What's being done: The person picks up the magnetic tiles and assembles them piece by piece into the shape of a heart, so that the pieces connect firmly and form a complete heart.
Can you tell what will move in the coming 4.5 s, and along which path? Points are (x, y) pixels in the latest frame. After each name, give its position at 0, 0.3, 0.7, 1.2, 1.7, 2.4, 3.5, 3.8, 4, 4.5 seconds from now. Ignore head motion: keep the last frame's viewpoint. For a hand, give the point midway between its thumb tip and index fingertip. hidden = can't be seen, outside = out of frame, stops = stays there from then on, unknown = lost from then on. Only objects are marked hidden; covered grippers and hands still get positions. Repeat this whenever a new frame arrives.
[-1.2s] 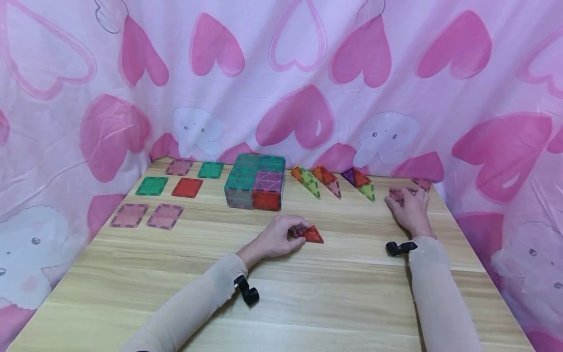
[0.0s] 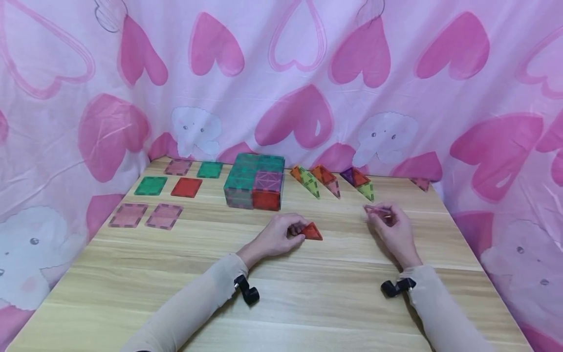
pink triangle tile: (376, 211) (338, 226) (327, 229) stops
pink triangle tile: (421, 183) (421, 183) (421, 183) (421, 183) (421, 183) (422, 183) (406, 211) (381, 225) (361, 232) (337, 235)
right hand: (375, 212) (338, 228) (330, 227) (384, 199) (422, 186) (415, 191) (400, 209) (371, 226) (351, 237) (335, 243)

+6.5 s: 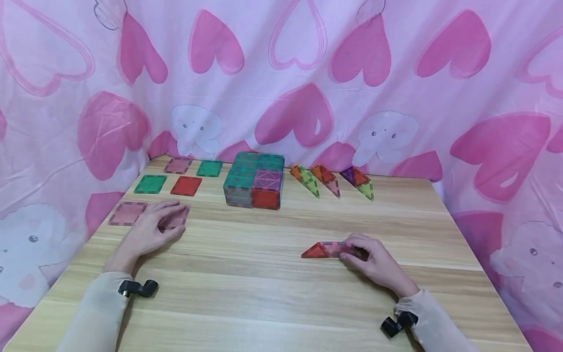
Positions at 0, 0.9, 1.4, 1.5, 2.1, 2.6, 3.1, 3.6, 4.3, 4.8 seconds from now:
red triangle tile: (315, 252) (313, 253) (302, 257) stops
pink triangle tile: (332, 248) (329, 250) (318, 254) stops
pink triangle tile: (346, 250) (343, 251) (332, 256) stops
pink square tile: (175, 218) (225, 231) (275, 237) (282, 236) (292, 236) stops
purple, red and green triangle tile strip: (360, 180) (360, 180) (360, 180) (360, 180) (360, 180) (360, 180) (360, 180) (362, 182) (378, 203) (326, 221)
left hand: (182, 219) (226, 227) (278, 238) (286, 238) (297, 237) stops
right hand: (341, 257) (340, 258) (329, 263) (329, 264) (341, 244) (376, 200) (375, 189) (380, 194) (399, 214) (350, 227)

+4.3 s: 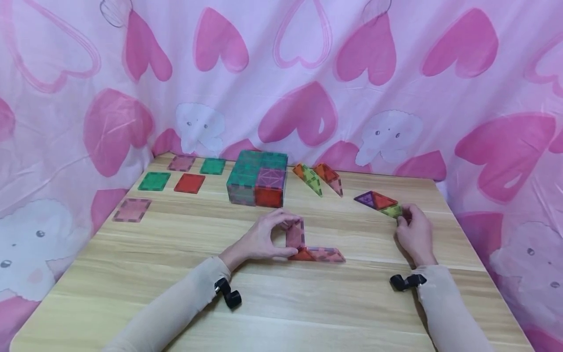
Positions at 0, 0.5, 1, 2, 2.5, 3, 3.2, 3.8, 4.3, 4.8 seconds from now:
purple, red and green triangle tile strip: (381, 202) (330, 220) (319, 225) (321, 226) (328, 225) stops
red square tile: (189, 183) (189, 183) (189, 183) (189, 183) (191, 183) (196, 194) (198, 196) (209, 185) (305, 218) (318, 232)
left hand: (301, 237) (301, 236) (301, 237) (196, 188) (189, 191) (194, 197) (195, 195) (205, 184) (304, 217) (321, 231)
right hand: (402, 214) (352, 226) (338, 231) stops

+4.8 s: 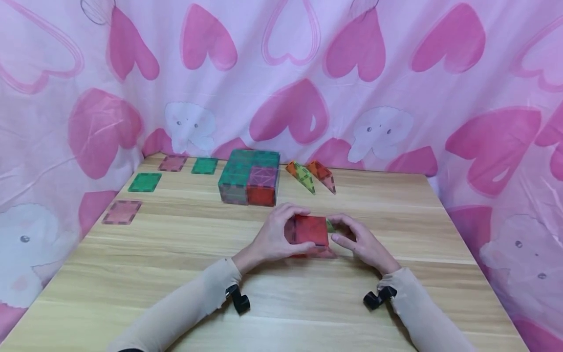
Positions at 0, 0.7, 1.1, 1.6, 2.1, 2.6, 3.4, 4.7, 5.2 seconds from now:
pink square tile: (121, 212) (121, 212) (121, 212) (121, 212) (126, 212) (156, 215) (225, 229) (328, 230) (329, 235)
left hand: (313, 230) (298, 224) (232, 206) (153, 195) (132, 207) (156, 219) (223, 229) (328, 221) (327, 224)
right hand: (331, 230) (324, 240) stops

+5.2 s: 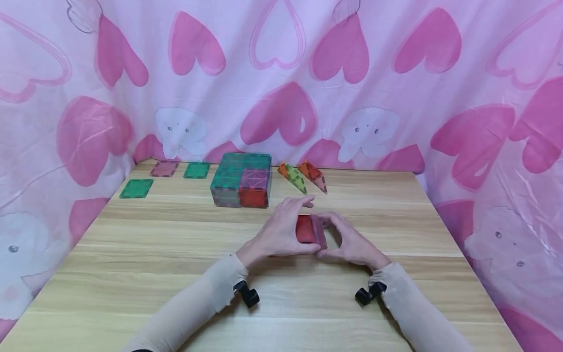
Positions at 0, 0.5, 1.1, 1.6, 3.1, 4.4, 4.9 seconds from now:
pink square tile: hidden (276, 232) (275, 231) (275, 227) (243, 225) (213, 204) (213, 204)
purple, red and green triangle tile strip: hidden hidden hidden hidden (268, 218) (235, 198) (235, 198)
red square tile: (304, 229) (300, 227) (298, 226) (298, 227) (267, 237) (232, 217) (232, 218)
pink square tile: (319, 232) (322, 234) (320, 234) (319, 230) (291, 227) (256, 209) (256, 210)
left hand: (318, 222) (286, 234) (284, 234) (283, 230) (252, 222) (215, 205) (215, 207)
right hand: (317, 238) (318, 241) (315, 240) (316, 234) (314, 226) (315, 212) (301, 182)

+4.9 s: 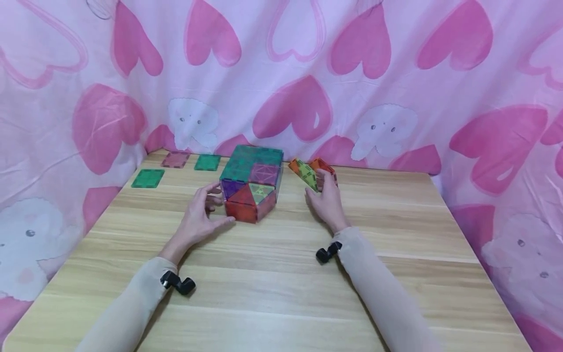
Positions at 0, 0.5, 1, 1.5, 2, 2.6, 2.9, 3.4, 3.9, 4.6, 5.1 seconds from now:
orange and lime triangle tile strip: (305, 173) (303, 172) (307, 181) (319, 205) (323, 233) (323, 239) (323, 239) (322, 241) (322, 242) (319, 248) (318, 250)
green square tile: (148, 178) (148, 178) (148, 178) (149, 178) (160, 186) (166, 196) (167, 200) (182, 186) (246, 183) (294, 231) (296, 231)
left hand: (225, 201) (209, 189) (168, 177) (163, 182) (166, 188) (168, 198) (174, 197) (180, 174) (246, 183) (299, 228) (301, 231)
right hand: (313, 179) (313, 179) (318, 189) (334, 213) (341, 237) (340, 242) (339, 242) (337, 243) (334, 245) (332, 250) (332, 249)

